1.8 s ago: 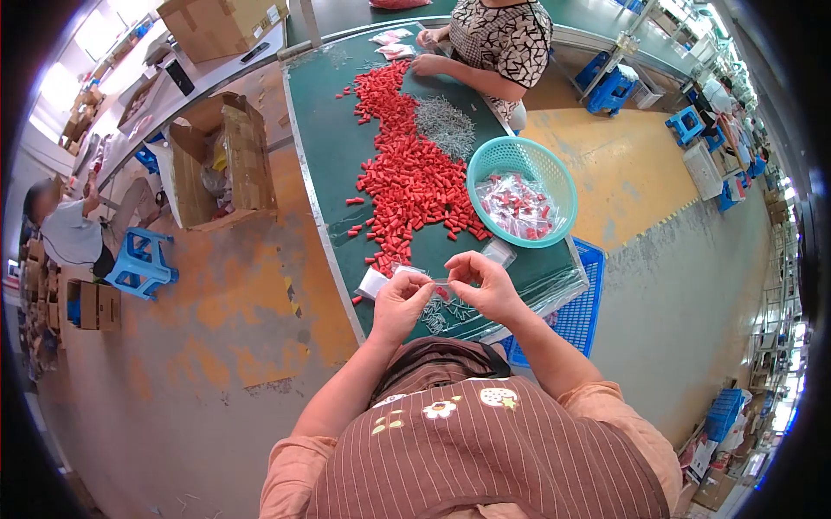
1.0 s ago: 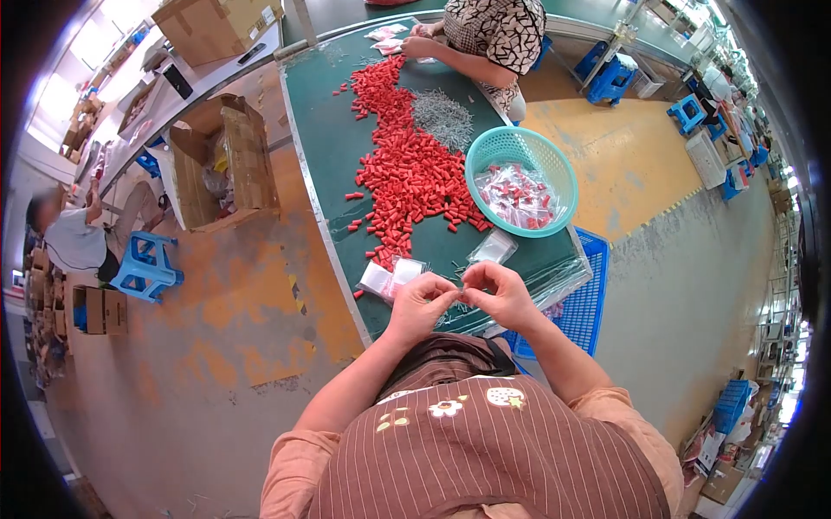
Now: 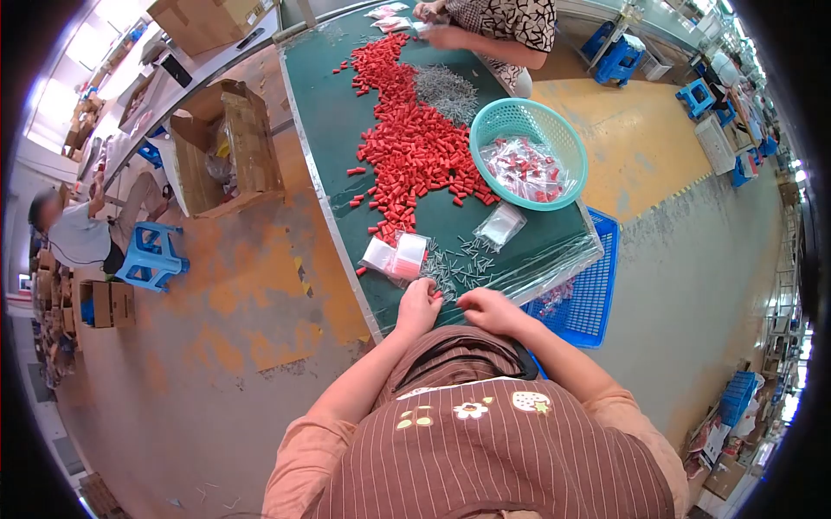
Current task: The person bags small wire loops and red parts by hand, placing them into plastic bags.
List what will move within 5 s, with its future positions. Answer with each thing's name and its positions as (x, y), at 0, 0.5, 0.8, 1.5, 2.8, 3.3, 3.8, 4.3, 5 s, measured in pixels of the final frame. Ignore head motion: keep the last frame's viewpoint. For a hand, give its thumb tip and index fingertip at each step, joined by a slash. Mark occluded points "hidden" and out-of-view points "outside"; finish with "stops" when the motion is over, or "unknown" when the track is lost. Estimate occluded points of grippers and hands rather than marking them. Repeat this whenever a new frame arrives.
stack of small zip bags: (500, 226) (500, 226) (501, 224) (507, 240) (493, 268) (485, 283) (473, 294) (429, 274) (267, 275)
clear plastic wrapper bag: (497, 228) (497, 228) (501, 223) (516, 235) (503, 267) (495, 286) (476, 305) (382, 316) (191, 311)
left hand: (440, 299)/(433, 286) (418, 286)/(408, 264) (430, 273)/(428, 258) (501, 242)/(503, 239) (493, 263)/(486, 264) (489, 275)/(487, 277) (464, 290)/(461, 294) (385, 299)/(391, 299) (211, 306)/(213, 302)
right hand: (469, 313)/(461, 304) (494, 249)/(495, 236) (511, 225)/(525, 216) (515, 243)/(516, 232) (506, 267)/(507, 256) (499, 279)/(499, 270) (477, 294)/(476, 289) (442, 272)/(433, 268) (282, 270)/(282, 266)

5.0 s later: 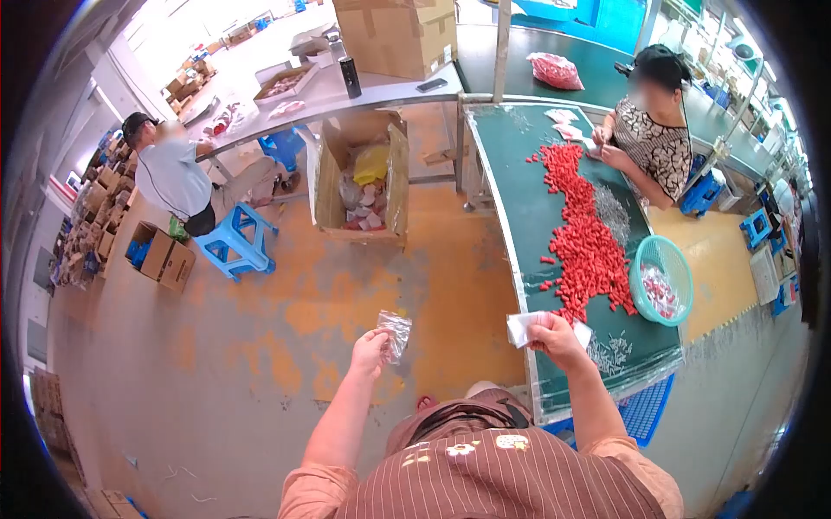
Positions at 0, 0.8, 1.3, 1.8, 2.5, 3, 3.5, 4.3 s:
stack of small zip bags: (526, 328) (512, 249) (482, 209) (485, 283) (565, 407) (597, 363) (614, 349) (633, 369)
clear plastic wrapper bag: (393, 335) (363, 217) (358, 159) hidden hidden hidden hidden hidden
left hand: (385, 333)/(388, 330) (364, 213)/(363, 213) (365, 168)/(360, 169) (517, 267)/(533, 277) (595, 388)/(597, 394) (614, 363)/(613, 365) (616, 351)/(613, 355) (631, 370)/(627, 369)
right hand: (529, 327)/(523, 324) (516, 246)/(515, 246) (488, 207)/(491, 214) (496, 280)/(500, 280) (577, 412)/(589, 408) (617, 372)/(616, 373) (623, 351)/(619, 351) (642, 370)/(637, 368)

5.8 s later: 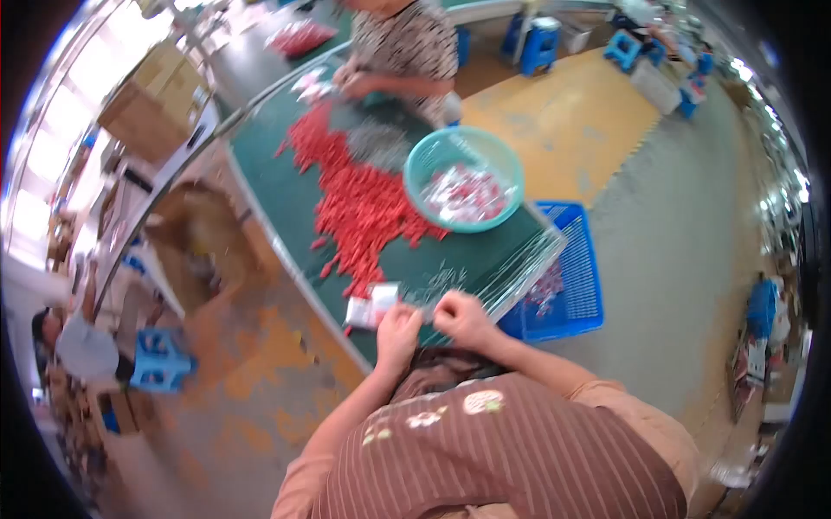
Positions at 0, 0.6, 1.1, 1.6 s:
stack of small zip bags: (426, 315) (417, 312) (382, 315) (380, 317)
left hand: (419, 312)/(414, 317) (414, 314)/(407, 324) (388, 315)/(388, 318) (389, 321)/(388, 322)
right hand: (435, 317)/(440, 317) (425, 317)/(428, 314) (455, 312)/(456, 286) (431, 296)/(430, 294)

